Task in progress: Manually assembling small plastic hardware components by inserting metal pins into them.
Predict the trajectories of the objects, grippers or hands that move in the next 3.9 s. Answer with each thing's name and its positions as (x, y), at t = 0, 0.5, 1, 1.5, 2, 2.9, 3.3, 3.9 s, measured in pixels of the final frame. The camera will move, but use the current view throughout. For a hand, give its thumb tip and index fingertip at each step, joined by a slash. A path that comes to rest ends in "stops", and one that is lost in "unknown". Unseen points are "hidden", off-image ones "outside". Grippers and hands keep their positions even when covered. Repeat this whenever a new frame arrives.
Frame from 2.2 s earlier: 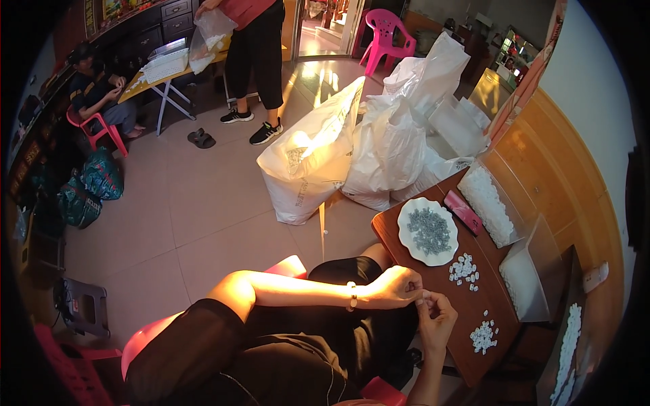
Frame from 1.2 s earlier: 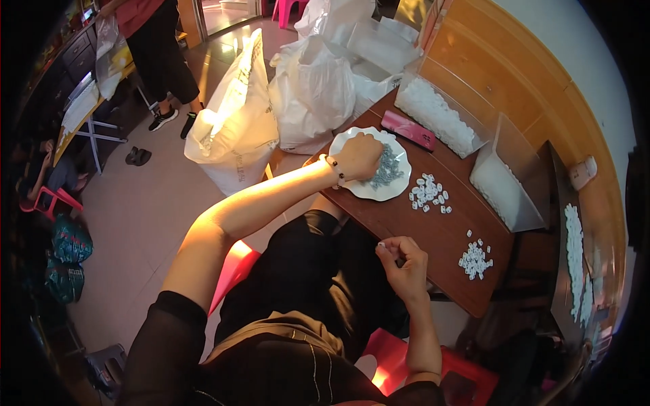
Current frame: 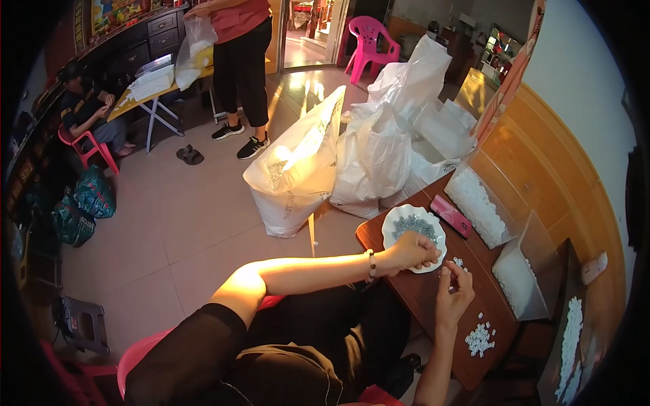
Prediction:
small white plastic insert: (445, 265) (429, 289) (422, 296) (422, 302) (417, 298) (409, 301) (408, 302) (405, 304)
left hand: (440, 254)/(436, 257) (433, 280)/(428, 287) (421, 291)/(417, 298) (410, 298)/(408, 304) (402, 294)/(401, 297) (404, 298)/(399, 303) (404, 300)/(400, 306) (399, 305)/(396, 305)
right hand: (449, 270)/(449, 265) (432, 293)/(436, 288) (426, 300)/(428, 298) (420, 305)/(424, 298) (420, 302)/(416, 300) (411, 306)/(409, 307) (411, 307)/(408, 311) (407, 308)/(405, 312)

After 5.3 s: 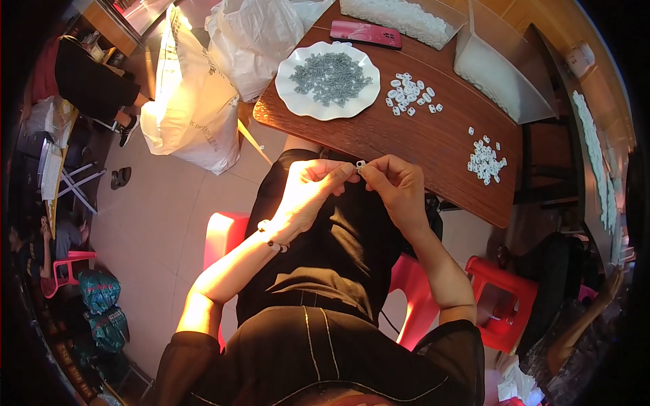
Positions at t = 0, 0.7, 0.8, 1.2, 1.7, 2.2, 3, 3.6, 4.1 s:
small white plastic insert: (361, 164) (361, 169) (361, 169) (361, 166) (362, 165) (362, 165) (361, 167) (449, 136) (449, 138)
thin metal pin: (356, 168) (357, 169) (357, 169) (357, 170) (358, 169) (357, 169) (358, 171) (441, 135) (441, 138)
left hand: (348, 168)/(354, 172) (353, 171)/(356, 172) (354, 171)/(357, 173) (352, 163)/(359, 172) (346, 163)/(353, 168) (347, 167)/(353, 171) (353, 167)/(356, 170) (396, 116)/(400, 109) (425, 100)/(427, 92)
right hand: (366, 167)/(363, 174) (365, 174)/(366, 179) (366, 174)/(366, 179) (366, 170)/(364, 176) (367, 169)/(365, 175) (366, 169)/(364, 175) (366, 169)/(364, 176) (450, 143)/(445, 145) (453, 144)/(448, 148)

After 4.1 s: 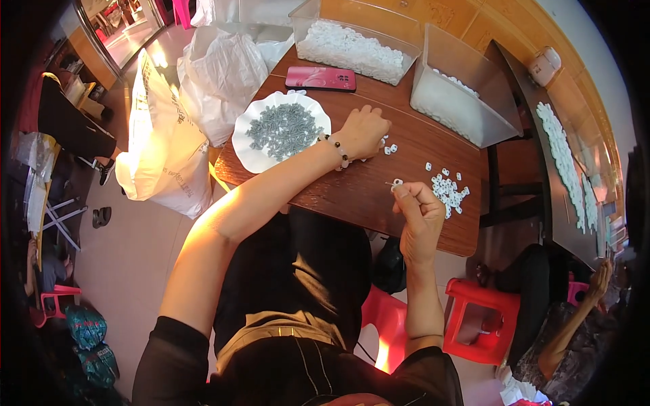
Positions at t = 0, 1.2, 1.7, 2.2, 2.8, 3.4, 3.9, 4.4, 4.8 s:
small white plastic insert: (397, 183) (391, 184) (378, 187) (351, 200) (339, 203) stops
thin metal pin: (389, 184) (384, 183) (372, 187) (344, 202) (330, 207) stops
white oval plastic housing: hidden (345, 188) (323, 195) (314, 191) (312, 198) (320, 208) stops
left hand: (380, 140)/(382, 131) (338, 186)/(350, 184) (316, 196)/(329, 197) (309, 192)/(320, 184) (304, 198)/(314, 198) (313, 205)/(322, 206) stops
right hand: (401, 188)/(396, 192) (395, 187)/(395, 200) (381, 192)/(382, 203) (356, 202)/(356, 210) (345, 208)/(343, 213) (345, 210)/(345, 217) (341, 212)/(344, 217) stops

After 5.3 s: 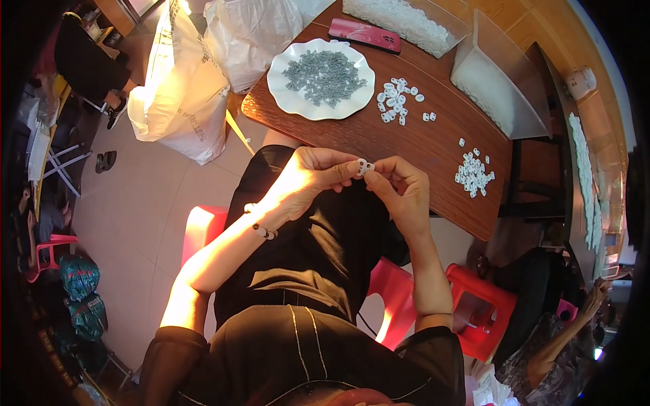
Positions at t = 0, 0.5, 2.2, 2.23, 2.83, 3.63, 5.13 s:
small white plastic insert: (370, 167) (372, 182) (370, 200) (370, 200) (365, 199) (359, 184) (357, 180)
white oval plastic housing: (362, 166) (366, 178) (368, 198) (367, 198) (365, 198) (357, 184) (354, 179)
left hand: (355, 163)/(360, 164) (359, 170)/(363, 175) (362, 200)/(364, 206) (362, 201)/(364, 207) (356, 198)/(352, 216) (350, 178)/(351, 199) (345, 176)/(356, 185)
right hand: (370, 174)/(372, 174) (373, 186)/(367, 157) (363, 220)/(350, 183) (363, 220)/(350, 183) (354, 215)/(346, 188) (365, 201)/(344, 168) (356, 196)/(346, 165)

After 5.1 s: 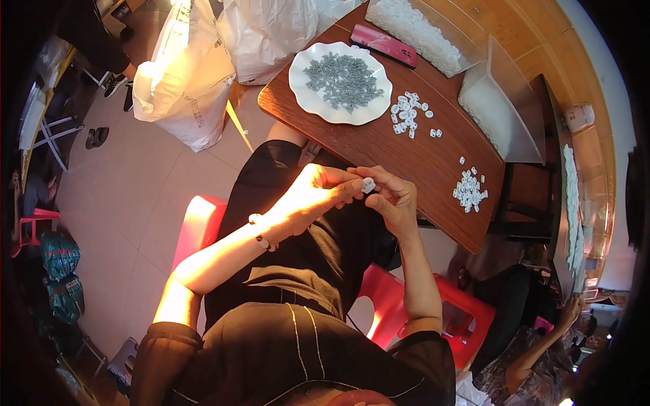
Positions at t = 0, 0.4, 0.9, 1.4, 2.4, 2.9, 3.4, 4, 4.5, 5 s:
small white plastic insert: (370, 186) (379, 178) (529, 103) hidden hidden hidden hidden hidden hidden hidden
white oval plastic housing: (368, 185) (377, 177) (528, 103) hidden hidden hidden hidden hidden hidden hidden
small white plastic insert: (439, 133) (439, 133) (439, 133) (439, 133) (422, 139) (403, 142) hidden hidden (366, 85) (373, 106)
thin metal pin: hidden hidden hidden hidden hidden hidden (349, 74) (349, 77) (362, 81) (360, 80)
left hand: (361, 181)/(367, 190) (358, 175)/(362, 184) (341, 179)/(346, 188) (339, 183)/(344, 192) (344, 115)/(351, 106) (338, 83)/(338, 82) (352, 79)/(351, 74) (352, 83)/(351, 72) (360, 80)/(359, 85) (357, 77)/(354, 83)
right hand: (368, 201)/(359, 170) (377, 182)/(375, 170) (534, 100)/(537, 95) (449, 133)/(449, 130) (424, 138)/(428, 138) (403, 147)/(406, 143) (362, 90)/(365, 89) (359, 88)/(357, 94) (371, 83)/(364, 89) (364, 85)/(364, 89)

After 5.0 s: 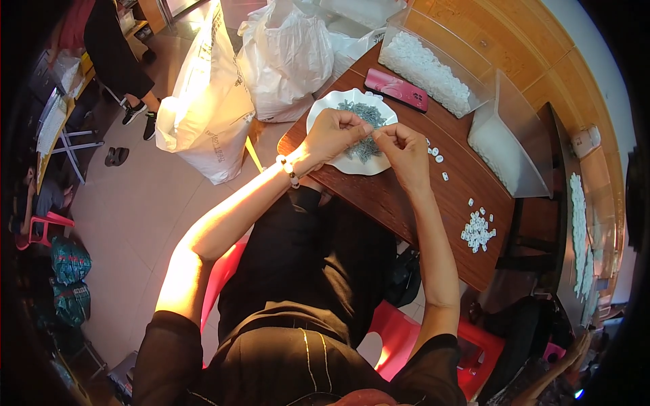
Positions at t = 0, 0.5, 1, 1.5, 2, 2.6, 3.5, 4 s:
small white plastic insert: (385, 155) (391, 178) (396, 202) (389, 218) (393, 221) (394, 221) (390, 221) (386, 221)
thin metal pin: (373, 130) (368, 133) (390, 201) (384, 222) (387, 225) (385, 219) (385, 222) (381, 224)
left hand: (370, 127)/(368, 132) (367, 134)/(366, 137) (383, 200)/(384, 201) (383, 215)/(383, 219) (387, 216)/(385, 219) (383, 214)/(382, 215) (381, 217)/(379, 221) (378, 220)/(376, 222)
right hand: (377, 135)/(377, 138) (380, 142)/(379, 139) (399, 203)/(394, 199) (391, 219)/(389, 221) (394, 224)/(391, 226) (399, 223)/(396, 227) (393, 225)/(392, 228) (388, 226)/(389, 229)

